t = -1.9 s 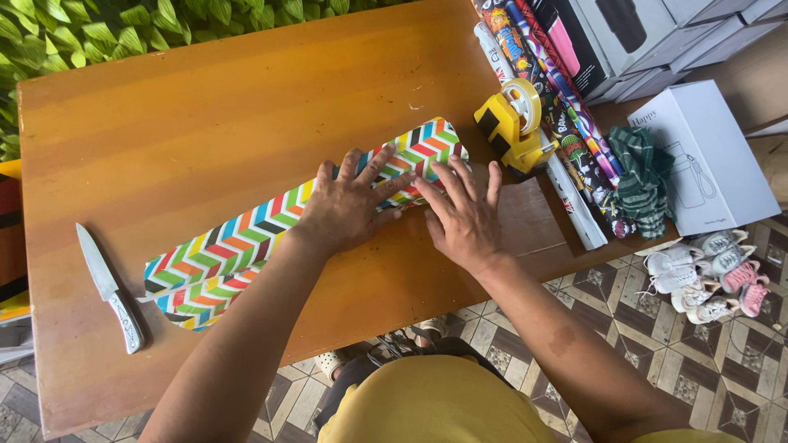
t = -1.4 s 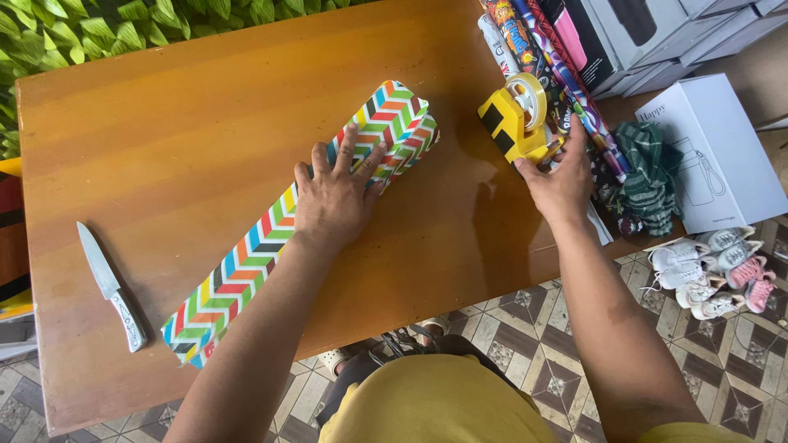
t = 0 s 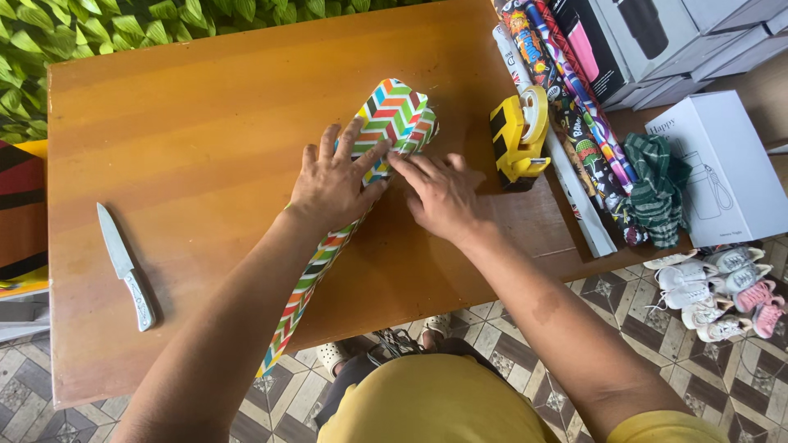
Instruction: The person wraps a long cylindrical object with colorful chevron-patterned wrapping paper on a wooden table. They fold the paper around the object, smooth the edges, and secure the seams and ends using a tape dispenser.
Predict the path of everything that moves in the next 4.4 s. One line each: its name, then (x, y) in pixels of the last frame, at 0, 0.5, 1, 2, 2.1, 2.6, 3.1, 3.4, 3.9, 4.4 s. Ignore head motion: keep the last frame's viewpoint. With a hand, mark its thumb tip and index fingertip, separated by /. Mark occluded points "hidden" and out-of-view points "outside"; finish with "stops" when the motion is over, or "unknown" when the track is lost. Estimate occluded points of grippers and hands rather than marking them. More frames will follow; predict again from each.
piece of clear tape: hidden hidden hidden hidden hidden (533, 182) (524, 193) (477, 201) (399, 190) (404, 194)
left hand: (384, 185)/(387, 139) (381, 186)/(384, 138) (383, 185)/(386, 138) (383, 183)/(388, 138) (383, 184)/(386, 138) (383, 184)/(386, 138) (383, 183)/(386, 139) (385, 188)/(387, 158) (397, 187)/(397, 178) (393, 186)/(387, 187)
right hand: (412, 194)/(392, 155) (408, 179)/(395, 146) (563, 137)/(566, 143) (551, 155)/(545, 163) (543, 165)/(539, 173) (534, 185)/(534, 183) (528, 196)/(528, 197) (486, 204)/(485, 198) (402, 203)/(399, 197) (414, 212)/(406, 203)

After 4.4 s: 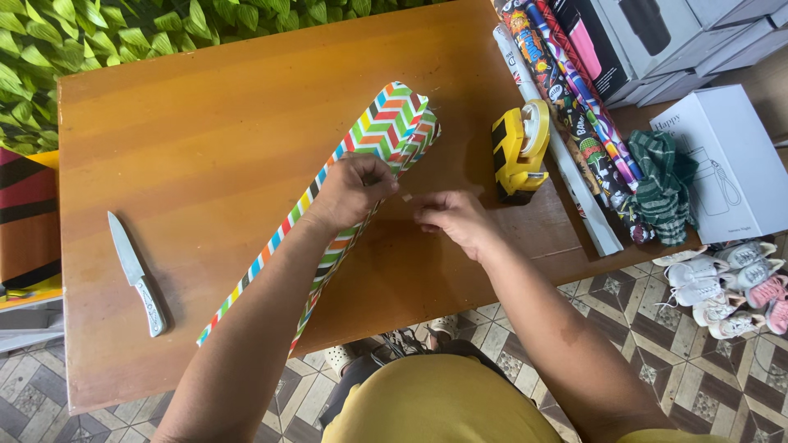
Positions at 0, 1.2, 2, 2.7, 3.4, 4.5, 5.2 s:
piece of clear tape: (406, 197) (434, 168) (401, 160) (391, 154) (392, 155) hidden hidden
left hand: (396, 189)/(390, 190) (373, 165)/(388, 141) (388, 172)/(385, 139) (390, 171)/(386, 136) (389, 173)/(385, 141) (387, 172)/(380, 151) (391, 171)/(376, 141)
right hand: (417, 214)/(409, 205) (439, 177)/(436, 180) (407, 162)/(403, 167) (397, 154)/(396, 159) (395, 155)/(396, 164) (399, 160)/(404, 174) (400, 164)/(394, 161)

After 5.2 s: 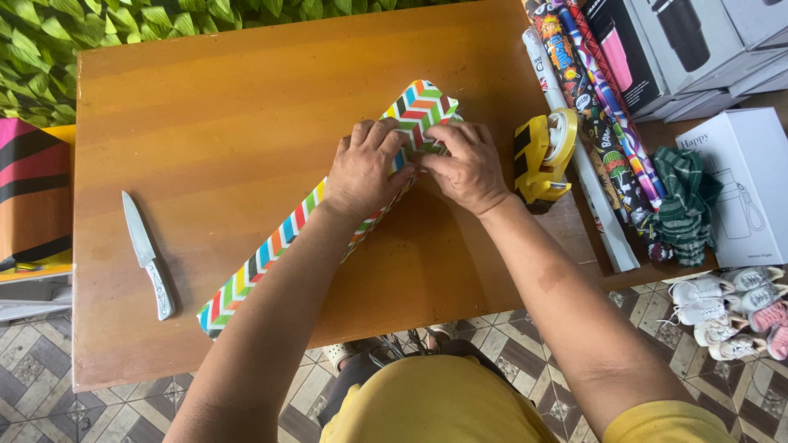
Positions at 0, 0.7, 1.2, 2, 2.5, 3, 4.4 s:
long package in chevron wrapping paper: (335, 214) (328, 212) (338, 182) (349, 161) (346, 154) (352, 154) (380, 144)
left hand: (412, 171)/(400, 139) (355, 231)/(348, 202) (339, 233)/(339, 224) (320, 212)/(336, 197) (359, 215)/(356, 206) (371, 214)/(367, 203) (403, 203)/(398, 194)
right hand: (423, 164)/(417, 161) (379, 195)/(367, 195) (361, 202)/(347, 203) (357, 200)/(349, 201) (380, 193)/(367, 195) (410, 196)/(406, 183) (552, 191)/(549, 196)

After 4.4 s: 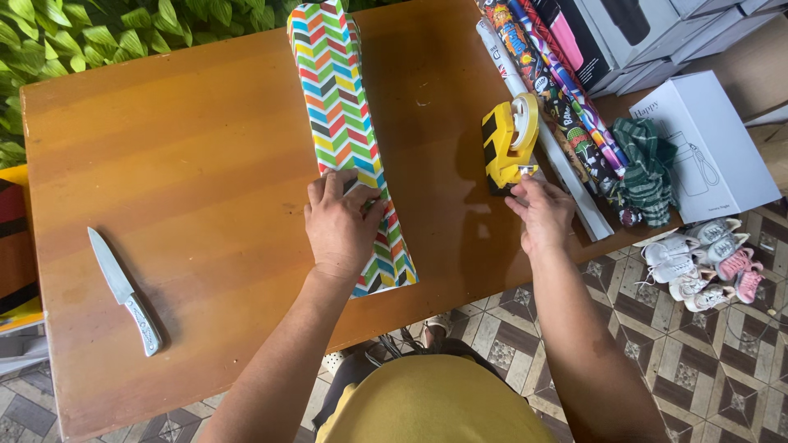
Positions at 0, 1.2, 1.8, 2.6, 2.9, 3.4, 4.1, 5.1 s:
piece of clear tape: (524, 172) (397, 180) (373, 179) (381, 182) (383, 182) hidden hidden hidden
left hand: (382, 205)/(376, 197) (368, 203)/(361, 173) (366, 199)/(362, 164) (371, 199)/(369, 196) (371, 200)/(370, 195) (375, 202)/(372, 191) (374, 203)/(370, 193) (370, 206)/(379, 183)
right hand: (527, 178)/(524, 182) (405, 183)/(407, 192) (379, 181)/(385, 190) (381, 187)/(401, 188) (387, 186)/(412, 185) (387, 184)/(396, 194) stops

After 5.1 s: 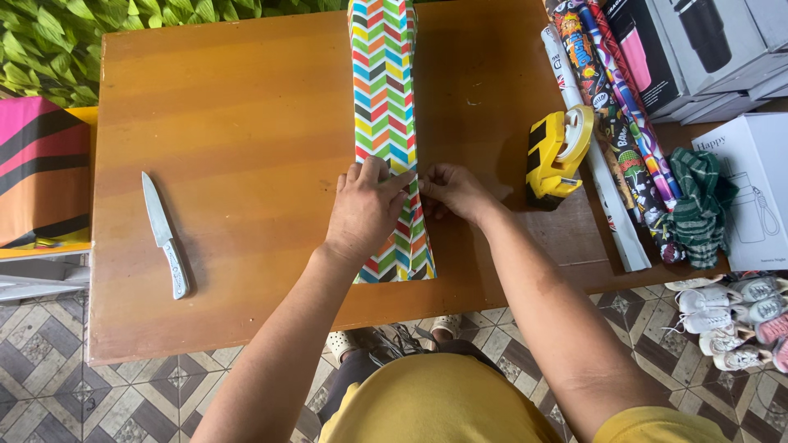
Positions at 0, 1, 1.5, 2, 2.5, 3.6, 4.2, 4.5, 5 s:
long package in chevron wrapping paper: (385, 135) (379, 147) (377, 152) (365, 128) stops
left hand: (399, 197)/(411, 175) (371, 216)/(338, 183) (397, 292)/(364, 220) (383, 243)/(344, 196) (378, 246)/(350, 197) (368, 221)/(374, 194) (366, 199)/(355, 147) (366, 199)/(326, 146) (376, 200)/(374, 143)
right hand: (417, 182)/(424, 188) (410, 218)/(421, 175) (447, 278)/(472, 204) (408, 248)/(421, 210) (403, 277)/(386, 256) (398, 248)/(388, 214) (392, 180)/(412, 167) (392, 183)/(413, 170) (383, 276)/(372, 245)

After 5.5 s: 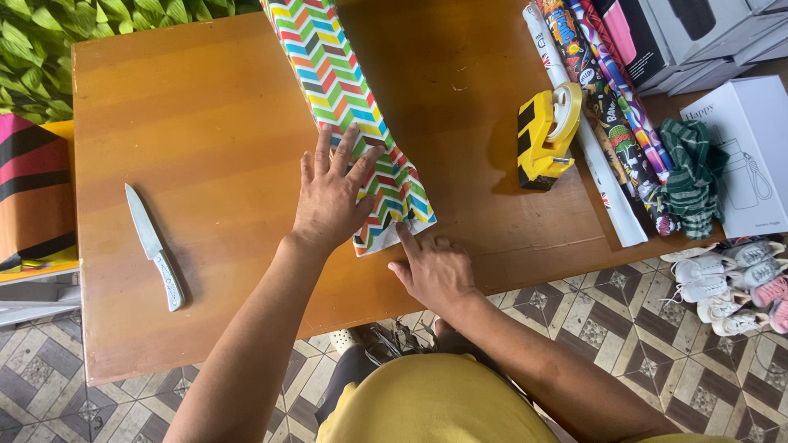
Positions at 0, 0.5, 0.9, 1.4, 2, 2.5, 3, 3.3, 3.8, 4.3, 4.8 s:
left hand: (370, 204)/(381, 148) (374, 191)/(369, 137) (375, 192)/(370, 145) (371, 176)/(374, 150) (388, 216)/(386, 199) (357, 193)/(331, 164) (361, 203)/(324, 165) (369, 195)/(334, 167) (371, 168)/(365, 135) (380, 185)/(397, 114) (377, 171)/(395, 124)
right hand: (392, 267)/(405, 221) (392, 217)/(387, 205) (399, 185)/(410, 176) (400, 210)/(403, 180) (382, 171)/(408, 180) (386, 175)/(405, 179) (386, 186)/(403, 191) (382, 158)/(411, 113) (393, 162)/(385, 129) (395, 183)/(412, 183) (404, 201)/(418, 203)

